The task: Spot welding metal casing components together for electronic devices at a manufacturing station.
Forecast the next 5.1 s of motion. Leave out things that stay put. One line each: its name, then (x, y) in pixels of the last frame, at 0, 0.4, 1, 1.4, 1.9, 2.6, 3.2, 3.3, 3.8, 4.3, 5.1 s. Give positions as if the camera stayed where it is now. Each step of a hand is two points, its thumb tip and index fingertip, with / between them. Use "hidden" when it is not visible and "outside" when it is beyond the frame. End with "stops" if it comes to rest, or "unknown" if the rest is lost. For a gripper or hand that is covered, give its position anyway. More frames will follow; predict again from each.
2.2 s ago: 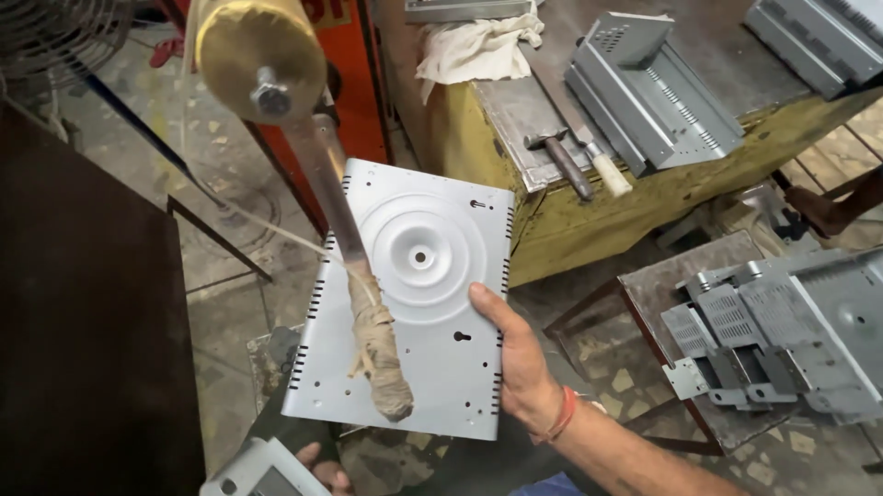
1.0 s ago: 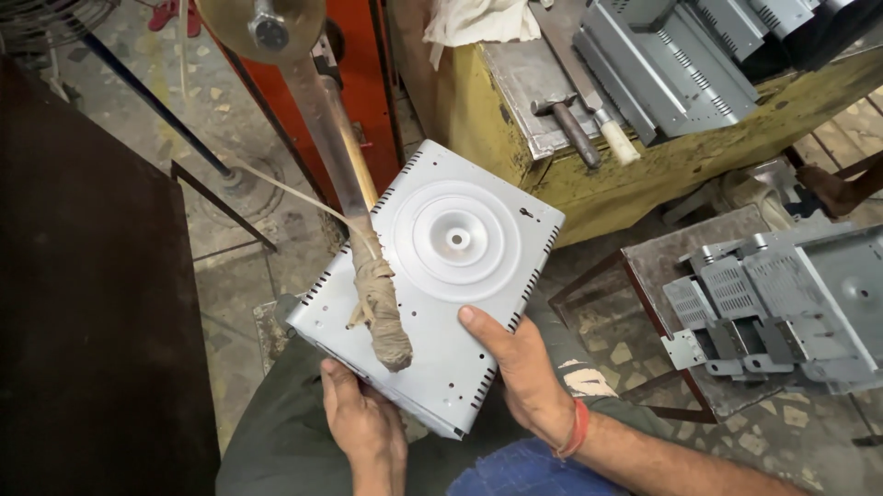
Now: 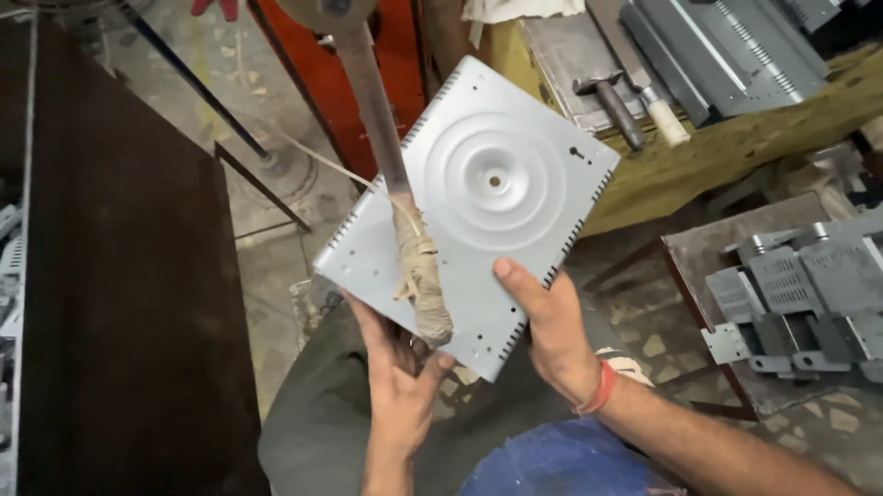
grey metal casing with circular embossing: (466, 223) (463, 222) (474, 207) (483, 207) (474, 196) (475, 188) (468, 208) (478, 190) (477, 183) (459, 183) (440, 197)
grey vented metal end panel: (397, 328) (391, 307) (396, 290) (397, 293) (387, 288) (393, 285) (467, 345) hidden hidden hidden (452, 343)
left hand: (458, 352)/(346, 284) (437, 333)/(349, 274) (434, 317)/(349, 244) (433, 316)/(348, 240) (428, 312)/(341, 238) (430, 308)/(349, 232) (394, 341)/(368, 282) (404, 341)/(389, 278) (415, 348)/(406, 284) (416, 353)/(407, 298) (372, 345)/(356, 292)
right hand: (502, 267)/(488, 245) (491, 256)/(483, 230) (492, 248)/(483, 225) (493, 251)/(482, 234) (487, 245)/(476, 223) (494, 243)/(488, 212) (537, 213)/(502, 196) (547, 176)/(511, 172) (539, 160)/(507, 161) (523, 158)/(492, 151) (510, 190)/(480, 176)

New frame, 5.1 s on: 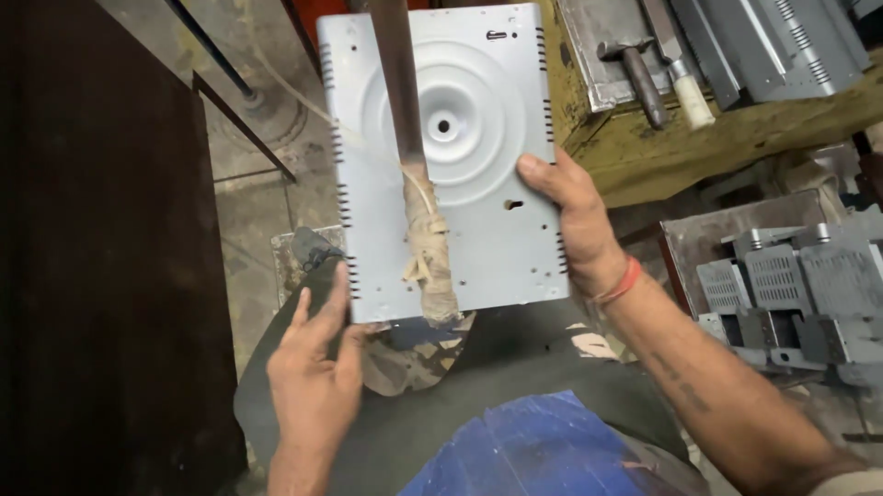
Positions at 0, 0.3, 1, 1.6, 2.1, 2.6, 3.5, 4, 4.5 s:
grey metal casing with circular embossing: (444, 165) (421, 177) (428, 190) (473, 260) (543, 258) (557, 242) (550, 214) (551, 319) (461, 297)
grey vented metal end panel: (444, 325) (436, 329) (416, 337) (387, 296) (414, 309) (422, 303) (423, 292) (436, 371) (444, 341)
left hand: (357, 319)/(344, 262) (335, 327)/(321, 278) (342, 327)/(316, 282) (417, 307)/(374, 234) (442, 337)/(411, 269) (439, 332)/(410, 246) (430, 305)/(396, 238) (318, 365)/(311, 321) unknown
right hand: (524, 164)/(490, 145) (499, 177)/(460, 156) (501, 182)/(470, 164) (454, 309)/(439, 232) (494, 336)/(458, 277) (504, 322)/(449, 272) (498, 305)/(461, 272) (537, 390)/(499, 341) (734, 296)/(580, 243)

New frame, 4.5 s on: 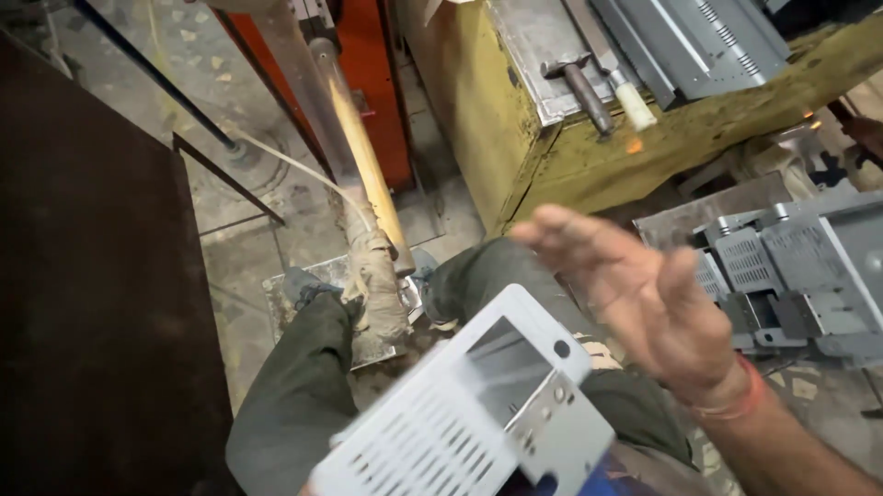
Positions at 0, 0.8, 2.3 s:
grey metal casing with circular embossing: (428, 313) (275, 291) (281, 272)
grey vented metal end panel: (416, 359) (425, 313) (420, 301)
right hand: (659, 284)/(526, 249) (426, 355)/(421, 287) (429, 308)/(423, 272)

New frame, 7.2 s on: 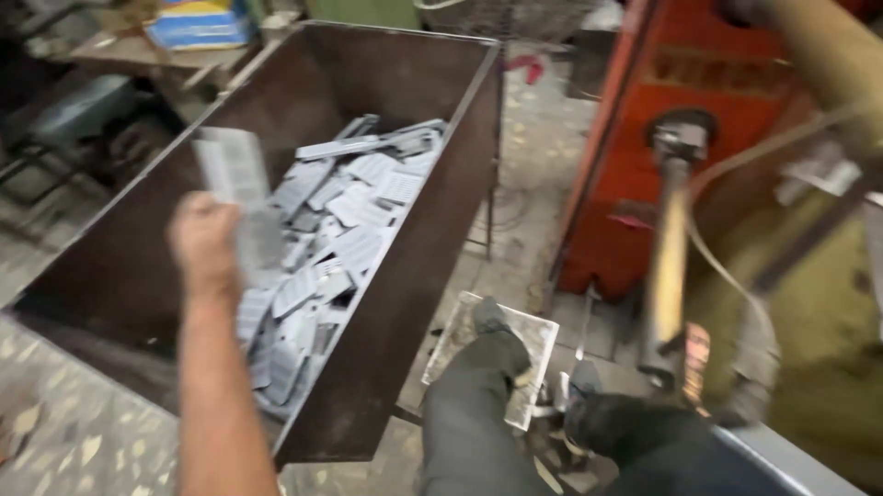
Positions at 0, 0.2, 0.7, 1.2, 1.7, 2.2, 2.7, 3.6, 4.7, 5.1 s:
grey metal casing with circular embossing: hidden outside outside (664, 352) (701, 379) (690, 389) (698, 388) (733, 309) (733, 302) (717, 297)
grey vented metal end panel: (240, 204) (197, 227) outside (434, 476) (578, 440) (577, 436) (585, 419) (611, 320) (612, 321) (608, 366)
left hand: (238, 212)/(230, 211) (199, 256)/(189, 234) outside (403, 464)/(391, 428) (537, 386)/(549, 373) (536, 388)/(554, 371) (548, 369)/(548, 355) (654, 384)/(588, 277) (653, 381)/(579, 276) (598, 350)/(544, 286)

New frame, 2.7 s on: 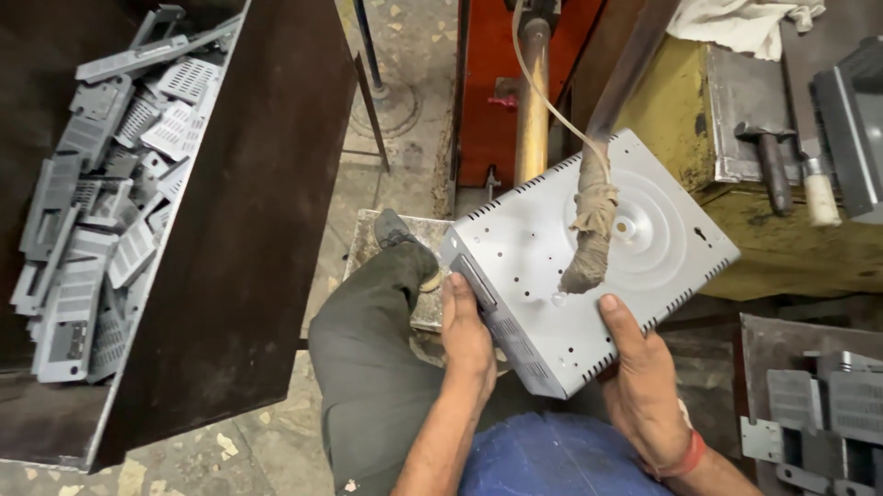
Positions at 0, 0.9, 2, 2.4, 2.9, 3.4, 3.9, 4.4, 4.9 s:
grey metal casing with circular embossing: (593, 262) (614, 174) (614, 167) (601, 165) (641, 164) (638, 160) (632, 162) (614, 183) (615, 179)
grey vented metal end panel: (499, 317) (500, 211) (501, 212) (505, 260) (622, 292) (608, 295) (594, 299) (557, 302) (535, 295)
left hand: (454, 277)/(459, 264) (546, 266)/(475, 172) (543, 263)/(465, 172) (496, 246)/(434, 192) (514, 281)/(534, 228) (524, 279)/(545, 234) (512, 270)/(533, 239) (479, 274)/(501, 227) (488, 274)/(491, 228)
right hand: (612, 299)/(585, 284) (618, 216)/(597, 200) (617, 220)/(592, 215) (643, 208)/(613, 192) (714, 172)/(674, 167) (715, 161)/(676, 157) (705, 173)/(664, 161) (682, 204)/(642, 184) (684, 203)/(647, 184)

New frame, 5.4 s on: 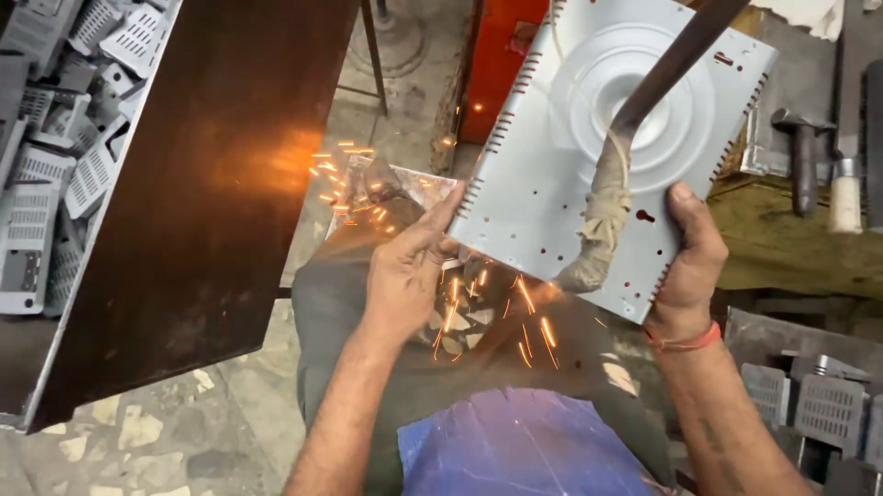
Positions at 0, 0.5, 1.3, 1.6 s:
grey metal casing with circular embossing: (614, 152) (575, 137) (582, 220) (592, 257)
grey vented metal end panel: (515, 281) (494, 271) (515, 266) (514, 256)
left hand: (450, 232)/(453, 189) (413, 220)/(427, 178) (523, 221)/(514, 169) (536, 235)/(527, 183)
right hand: (674, 185)/(631, 163) (654, 177)/(619, 171) (596, 245)/(629, 165) (574, 294)/(589, 220)

